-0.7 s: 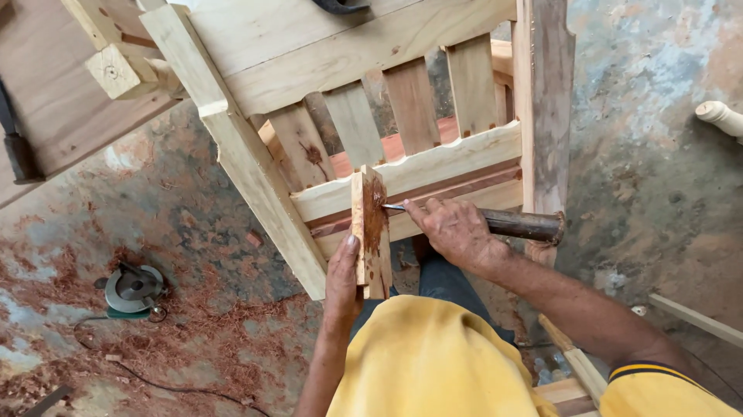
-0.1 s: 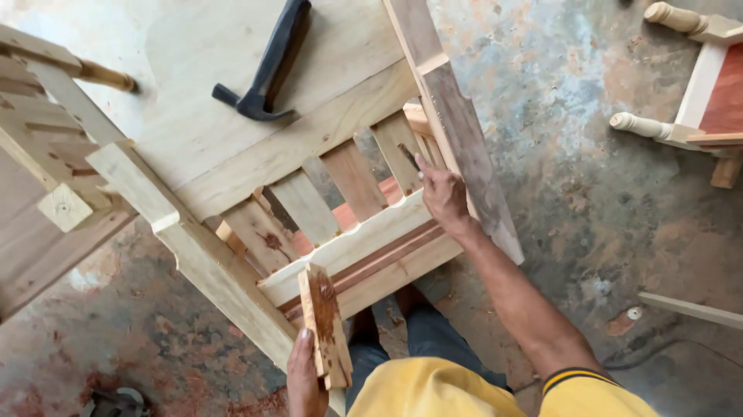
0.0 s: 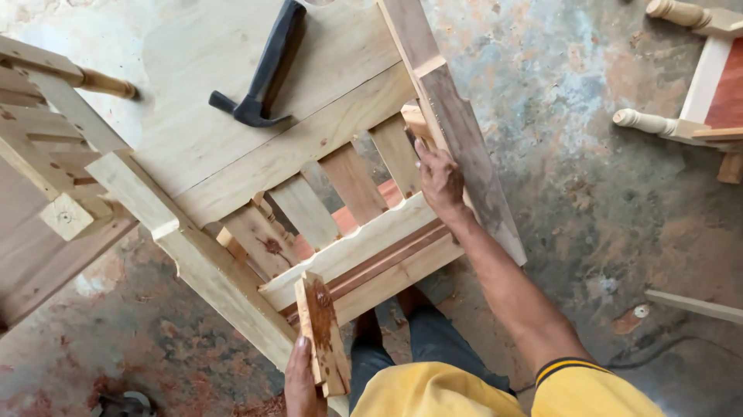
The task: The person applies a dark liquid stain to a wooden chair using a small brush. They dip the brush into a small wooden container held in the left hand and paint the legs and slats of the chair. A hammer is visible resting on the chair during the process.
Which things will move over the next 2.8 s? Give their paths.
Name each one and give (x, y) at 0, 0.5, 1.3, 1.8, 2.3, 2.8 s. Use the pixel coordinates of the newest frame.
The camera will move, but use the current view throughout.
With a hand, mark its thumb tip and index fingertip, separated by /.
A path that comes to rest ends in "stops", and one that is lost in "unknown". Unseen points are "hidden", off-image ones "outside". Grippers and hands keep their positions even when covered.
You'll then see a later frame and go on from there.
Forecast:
stained wooden block: (320, 332) (324, 330) (337, 316) (330, 321) (326, 345) (334, 377)
chisel-like applicator with dark wooden handle: (427, 161) (420, 146) (423, 154) (420, 146) (465, 211) (423, 332)
left hand: (303, 341)/(316, 326) (304, 336)/(315, 324) (317, 321)/(329, 311) (309, 326)/(322, 315) (306, 356)/(319, 341) (311, 397)/(342, 372)
right hand: (422, 163)/(416, 143) (416, 147)/(409, 129) (416, 156)/(405, 130) (421, 157)/(412, 132) (464, 208)/(449, 192) (418, 327)/(399, 313)

